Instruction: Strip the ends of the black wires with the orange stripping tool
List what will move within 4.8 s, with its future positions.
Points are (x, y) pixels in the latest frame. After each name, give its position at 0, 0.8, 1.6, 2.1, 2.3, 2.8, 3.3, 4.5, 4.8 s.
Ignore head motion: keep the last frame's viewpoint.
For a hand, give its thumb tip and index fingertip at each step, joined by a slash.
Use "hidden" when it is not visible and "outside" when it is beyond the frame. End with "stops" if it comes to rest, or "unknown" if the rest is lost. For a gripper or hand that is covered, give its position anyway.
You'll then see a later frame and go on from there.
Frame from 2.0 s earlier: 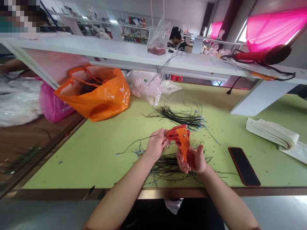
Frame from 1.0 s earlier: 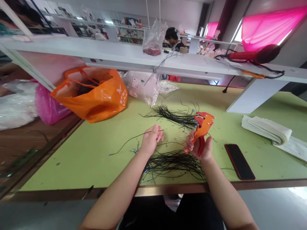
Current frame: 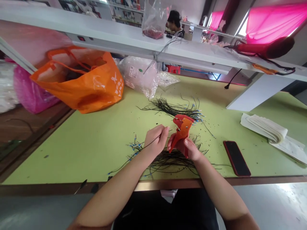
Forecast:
orange wire stripping tool: (183, 130) (178, 132) (184, 133) (185, 134) (186, 134) (184, 133) (185, 131) (232, 124) (231, 123)
black wire with blue terminal: (141, 149) (141, 152) (143, 160) (144, 160) (144, 161) (143, 158) (143, 155) (162, 170) hidden
left hand: (168, 127)/(162, 140) (174, 130)/(167, 143) (175, 140)/(172, 147) (176, 141)/(172, 151) (177, 142)/(173, 151) (178, 139)/(174, 150) (177, 138)/(174, 149) (195, 151)/(196, 160) (202, 161)/(195, 172)
right hand: (185, 141)/(172, 143) (180, 140)/(168, 141) (186, 142)/(171, 139) (185, 143)/(175, 142) (185, 143)/(176, 144) (185, 142)/(178, 149) (185, 141)/(179, 149) (223, 131)/(217, 125) (224, 130)/(218, 125)

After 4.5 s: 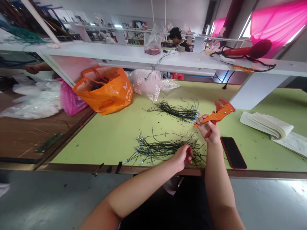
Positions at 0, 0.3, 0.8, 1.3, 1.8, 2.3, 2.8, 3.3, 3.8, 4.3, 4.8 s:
orange wire stripping tool: (217, 116) (216, 115) (217, 116) (216, 116) (214, 116) (212, 117) (210, 116) (212, 117) (206, 117) (200, 118) (199, 117)
black wire with blue terminal: hidden hidden hidden (181, 117) (187, 94) (183, 90) (183, 94) (175, 111) (148, 120) (165, 130) (162, 114)
left hand: (191, 144)/(191, 151) (194, 151)/(189, 161) (184, 137)/(182, 136) (187, 120)/(183, 119) (186, 90)/(184, 91) (172, 86)/(173, 88) (177, 90)/(177, 94) (175, 112)/(174, 114) (146, 120)/(144, 123) (181, 134)/(181, 138) (173, 114)/(175, 119)
right hand: (208, 122)/(205, 118) (210, 120)/(206, 117) (212, 117)/(208, 116) (209, 118)/(209, 116) (207, 118)/(207, 116) (206, 118)/(206, 116) (204, 118)/(204, 117) (205, 118)/(206, 117) (197, 120)/(200, 118) (191, 123)/(194, 120) (191, 123)/(193, 119)

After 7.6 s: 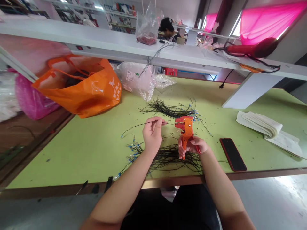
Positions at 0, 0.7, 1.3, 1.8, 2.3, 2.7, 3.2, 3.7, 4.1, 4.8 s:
orange wire stripping tool: (187, 130) (184, 131) (184, 131) (184, 130) (181, 132) (177, 135) (180, 133) (184, 131) (201, 124) (180, 132)
black wire with blue terminal: (145, 124) (144, 125) (145, 127) (145, 128) (143, 125) (141, 119) (143, 119) (145, 118) (152, 123) (148, 128)
left hand: (162, 120)/(160, 119) (162, 120)/(161, 119) (165, 121)/(164, 121) (166, 122)/(164, 121) (158, 119)/(161, 121) (153, 113)/(154, 119) (152, 113)/(152, 121) (152, 114)/(152, 122) (143, 112)/(142, 126) (164, 119)/(168, 132)
right hand: (192, 143)/(180, 145) (190, 145)/(178, 147) (186, 144)/(179, 147) (185, 143)/(181, 147) (182, 142)/(180, 148) (178, 147)/(177, 152) (181, 147)/(178, 154) (192, 141)/(184, 151) (208, 134)/(197, 142) (184, 138)/(179, 148)

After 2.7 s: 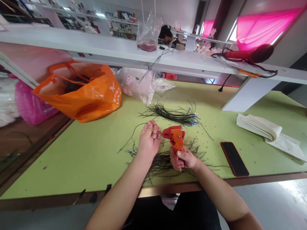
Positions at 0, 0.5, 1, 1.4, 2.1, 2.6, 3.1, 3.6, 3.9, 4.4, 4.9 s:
orange wire stripping tool: (177, 140) (180, 138) (184, 136) (202, 129) (181, 136) (196, 128) (185, 130) (192, 131) (192, 130) (188, 129) (184, 137)
black wire with blue terminal: (141, 124) (144, 124) (145, 124) (152, 128) (149, 133) (130, 129) (134, 135) (146, 139) (146, 138) (141, 131) (140, 132)
left hand: (153, 118)/(155, 124) (152, 118)/(152, 125) (152, 118)/(153, 127) (143, 117)/(143, 132) (164, 123)/(169, 136) (149, 115)/(155, 133) (161, 124)/(163, 139) (179, 133)/(178, 144) (179, 133)/(177, 144) (167, 125)/(163, 137) (169, 125)/(162, 138)
right hand: (179, 153)/(178, 158) (182, 153)/(179, 159) (193, 146)/(185, 157) (209, 138)/(198, 147) (185, 143)/(180, 153) (198, 135)/(191, 144) (186, 138)/(176, 134) (182, 136)/(181, 134) (182, 136)/(182, 134) (189, 135)/(182, 138) (187, 146)/(179, 149)

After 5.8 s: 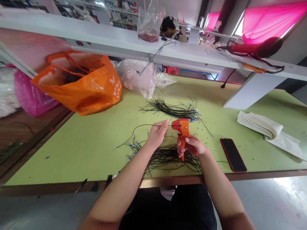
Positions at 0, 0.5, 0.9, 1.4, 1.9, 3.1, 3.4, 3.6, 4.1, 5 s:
orange wire stripping tool: (184, 132) (183, 132) (180, 133) (183, 132) (203, 124) (188, 130) (189, 130) (189, 130) (190, 131) (203, 125)
black wire with blue terminal: (141, 125) (141, 124) (138, 122) (142, 124) (134, 125) (148, 150) (147, 152) (146, 153) (145, 153) (148, 145)
left hand: (169, 119)/(163, 133) (168, 119)/(164, 132) (162, 115)/(165, 126) (161, 115)/(162, 129) (153, 112)/(152, 129) (177, 132)/(175, 146) (179, 134)/(177, 147) (180, 135)/(178, 149) (179, 135)/(179, 149) (176, 131)/(171, 145)
right hand: (186, 139)/(180, 145) (185, 140)/(180, 146) (178, 141)/(176, 149) (188, 138)/(181, 149) (203, 130)/(193, 130) (185, 137)/(179, 140) (187, 137)/(179, 139) (188, 138)/(178, 142) (188, 139)/(182, 144) (197, 129)/(193, 130)

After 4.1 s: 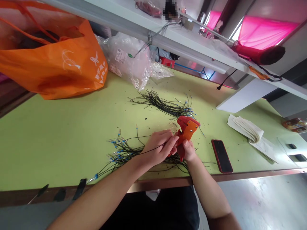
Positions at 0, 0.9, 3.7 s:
orange wire stripping tool: (187, 132) (202, 127) (185, 132)
black wire with blue terminal: (134, 155) (138, 146) hidden
left hand: (177, 136)/(174, 152) (173, 131)/(166, 146) (174, 141)/(173, 142)
right hand: (185, 141)/(176, 145) (195, 131)/(190, 131) (182, 139)/(172, 139)

